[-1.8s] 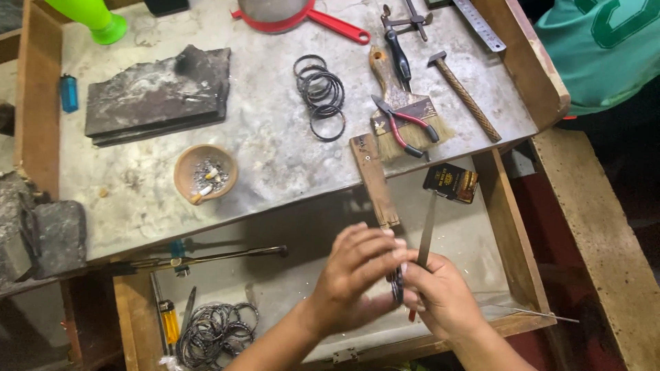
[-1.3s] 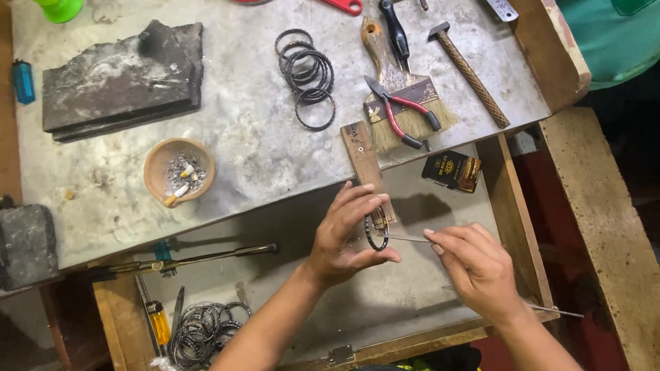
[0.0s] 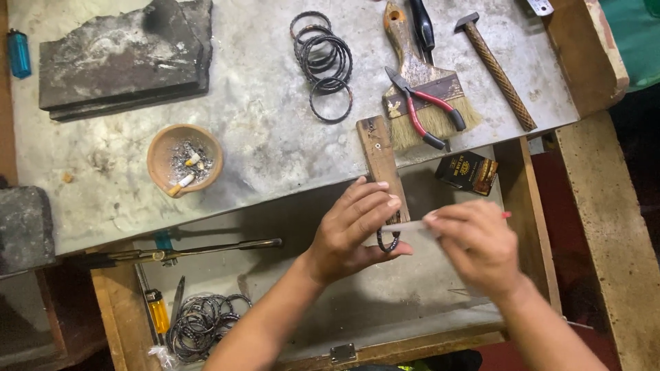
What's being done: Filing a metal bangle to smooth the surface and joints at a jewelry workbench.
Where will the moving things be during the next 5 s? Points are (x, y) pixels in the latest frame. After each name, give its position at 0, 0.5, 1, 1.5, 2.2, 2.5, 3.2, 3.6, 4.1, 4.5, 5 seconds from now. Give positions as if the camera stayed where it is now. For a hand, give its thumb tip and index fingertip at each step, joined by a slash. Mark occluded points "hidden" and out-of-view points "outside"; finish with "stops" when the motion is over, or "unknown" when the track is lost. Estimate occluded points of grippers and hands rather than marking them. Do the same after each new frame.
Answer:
metal hand file with red handle: (438, 222) (423, 224) (451, 212) (448, 209) (451, 218) (448, 229) (508, 281) (503, 280) (507, 292) (490, 271) (459, 222)
dark patterned metal bangle: (388, 231) (389, 231) (404, 232) (398, 231) (403, 232) (392, 237) (438, 292) (420, 275) (415, 288) (414, 267) (413, 242)
left hand: (412, 249)/(400, 204) (413, 245)/(407, 202) (426, 244)/(425, 201) (423, 249)/(418, 199) (427, 248)/(417, 200) (424, 256)/(384, 219) (414, 311)/(419, 292) (421, 319)/(393, 245) (421, 332)/(417, 319) (421, 331)/(424, 323) (418, 256)/(424, 227)
right hand: (437, 225)/(427, 224) (420, 229)/(412, 231) (441, 219)/(434, 219) (445, 212)/(438, 211) (447, 223)/(447, 199) (420, 248)/(422, 223) (458, 283)/(440, 274) (460, 295)/(440, 299) (448, 307)/(437, 310) (448, 279)/(437, 277) (451, 232)/(438, 210)

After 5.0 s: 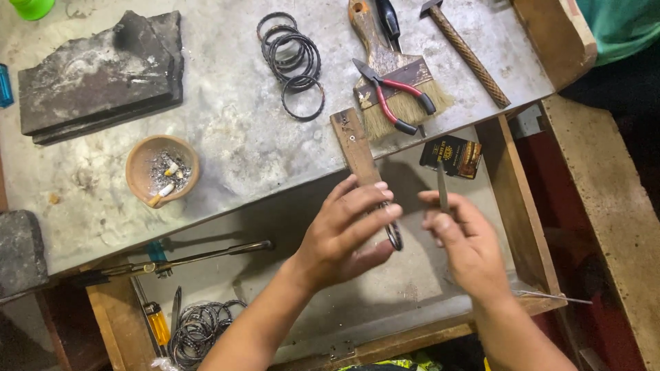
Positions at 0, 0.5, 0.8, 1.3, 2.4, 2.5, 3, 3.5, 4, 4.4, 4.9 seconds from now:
metal hand file with red handle: (444, 206) (427, 219) (432, 205) (436, 196) (442, 236) (443, 235) (418, 288) (409, 291) (402, 281) (397, 295) (386, 273)
dark patterned metal bangle: (392, 228) (370, 220) (370, 218) (379, 219) (383, 249) (381, 254) (365, 295) (360, 306) (351, 299) (350, 305) (308, 312)
left hand: (400, 242)/(400, 212) (395, 233)/(371, 203) (393, 229)/(373, 205) (388, 227)/(383, 208) (396, 275)/(363, 249) (402, 294)/(362, 256) (357, 310)/(363, 295) (348, 319)/(359, 309) (335, 306)/(347, 298) (337, 315)/(347, 303) (301, 303)/(302, 293)
right hand: (437, 216)/(423, 196) (413, 227)/(411, 219) (419, 216)/(419, 216) (432, 198)/(436, 196) (416, 252)/(404, 249) (416, 260)/(405, 258) (384, 298)/(381, 305) (378, 307)/(376, 319) (373, 300)/(367, 312) (365, 306)/(369, 318) (371, 287)/(359, 268)

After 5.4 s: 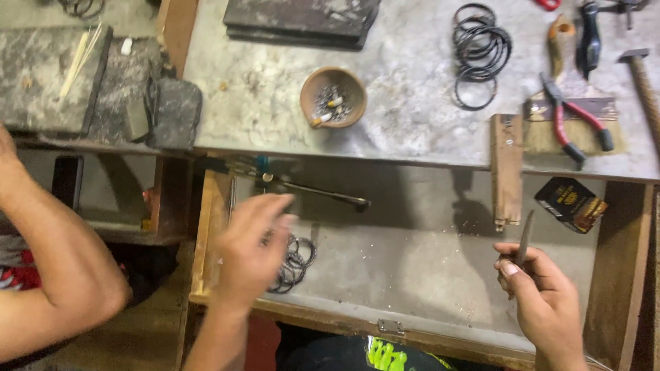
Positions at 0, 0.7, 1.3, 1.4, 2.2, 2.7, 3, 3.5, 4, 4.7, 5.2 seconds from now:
metal hand file with red handle: (521, 255) (574, 225) (555, 222) (535, 223) (548, 246) (535, 234) (559, 233) (533, 233) (561, 229) (532, 235) (557, 228)
dark patterned metal bangle: (475, 90) (497, 113) (555, 257) (538, 261) (518, 219) (516, 224) (513, 219) (508, 219) (514, 219) (515, 221) (511, 217)
left hand: (291, 219)/(291, 199) (468, 147)/(481, 139) (528, 291)/(553, 240) (527, 286)/(560, 256) (510, 244)/(530, 199) (511, 243)/(532, 206) (514, 245)/(524, 202) (508, 245)/(525, 202) (513, 240)/(529, 201) (513, 239)/(531, 201) (512, 241)/(526, 197)
right hand: (507, 266)/(499, 248) (565, 240)/(553, 226) (531, 238)/(519, 251) (521, 254)/(500, 243) (545, 249)/(545, 236) (532, 235)/(530, 234) (554, 232)/(553, 229) (524, 238)/(523, 236) (566, 229)/(566, 229) (528, 235)/(527, 233) (558, 231)/(559, 228)

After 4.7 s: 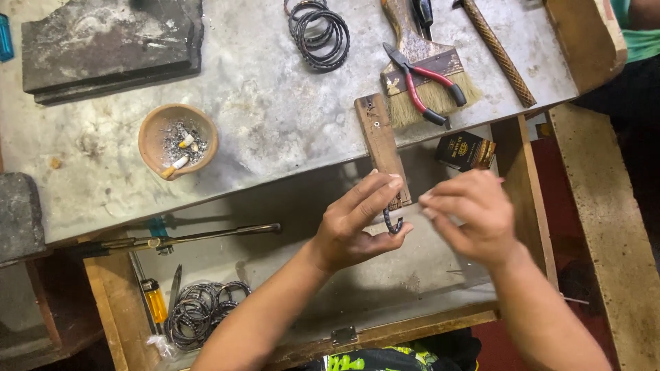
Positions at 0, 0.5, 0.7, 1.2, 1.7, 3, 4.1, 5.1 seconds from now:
metal hand file with red handle: (429, 205) (450, 190) (442, 195) (426, 201) (446, 195) (443, 195) (459, 220) (433, 207)
dark patterned metal bangle: (393, 212) (388, 210) (391, 211) (398, 213) (396, 212) (397, 213) (426, 237) (390, 212)
left hand: (409, 220)/(402, 185) (409, 223)/(397, 183) (410, 222)/(399, 185) (411, 219)/(416, 186) (405, 221)/(409, 186) (409, 222)/(414, 187) (437, 264)/(435, 218) (417, 234)/(397, 181)
right hand: (426, 206)/(425, 205) (451, 191)/(451, 188) (441, 196)/(440, 194) (421, 208)/(419, 208) (443, 196)/(443, 196) (440, 198)/(439, 197) (429, 223)/(418, 229) (433, 212)/(430, 208)

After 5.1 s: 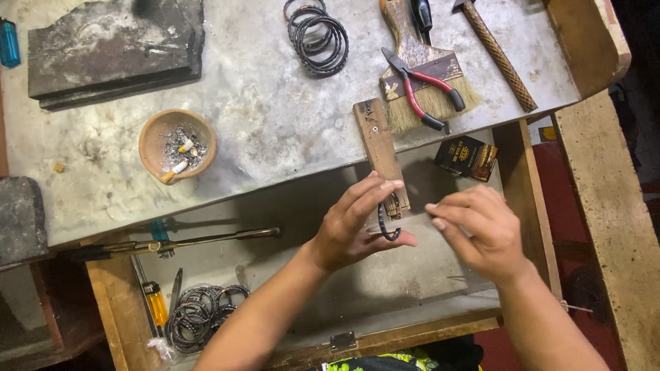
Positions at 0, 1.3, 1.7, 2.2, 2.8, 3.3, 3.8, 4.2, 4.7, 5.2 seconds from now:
metal hand file with red handle: (433, 212) (454, 193) (427, 210) (448, 199) (446, 202) (455, 194) (442, 203) (460, 195) (450, 197) (440, 204)
left hand: (416, 239)/(395, 186) (411, 236)/(391, 189) (408, 232)/(395, 187) (410, 230)/(396, 186) (412, 231)/(396, 186) (414, 230)/(392, 185) (412, 226)/(408, 187) (413, 226)/(409, 183) (412, 231)/(398, 185) (410, 230)/(399, 185)
right hand: (432, 217)/(430, 213) (454, 198)/(456, 188) (426, 213)/(425, 207) (449, 202)/(449, 198) (445, 205)/(443, 199) (456, 195)/(454, 189) (439, 205)/(437, 200) (455, 198)/(452, 192) (446, 199)/(444, 194) (437, 206)/(436, 200)

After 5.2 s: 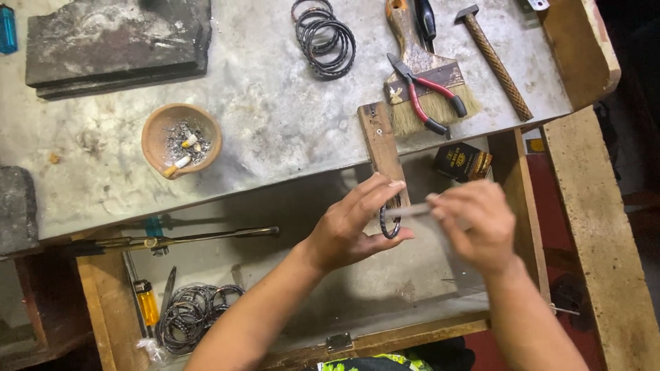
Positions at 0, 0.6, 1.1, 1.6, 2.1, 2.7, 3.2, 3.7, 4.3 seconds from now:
metal hand file with red handle: (438, 207) (456, 198) (438, 207) (487, 189) (474, 221) (463, 232) (473, 231) (474, 231) (456, 237)
dark patterned metal bangle: (390, 215) (395, 216) (405, 218) (390, 218) (400, 251) (411, 249) (403, 240) (403, 244) (406, 258)
left hand: (411, 231)/(403, 186) (411, 231)/(405, 186) (418, 229)/(422, 188) (414, 246)/(395, 193) (437, 286)/(398, 238) (415, 258)/(416, 246) (405, 234)/(415, 223) (418, 232)/(424, 239) (395, 267)/(389, 264)
right hand: (435, 209)/(434, 204) (454, 199)/(451, 192) (429, 211)/(427, 206) (490, 192)/(485, 176) (436, 250)/(420, 249) (420, 246)/(412, 250) (434, 225)/(415, 213) (426, 228)/(414, 217) (417, 241)/(402, 237)

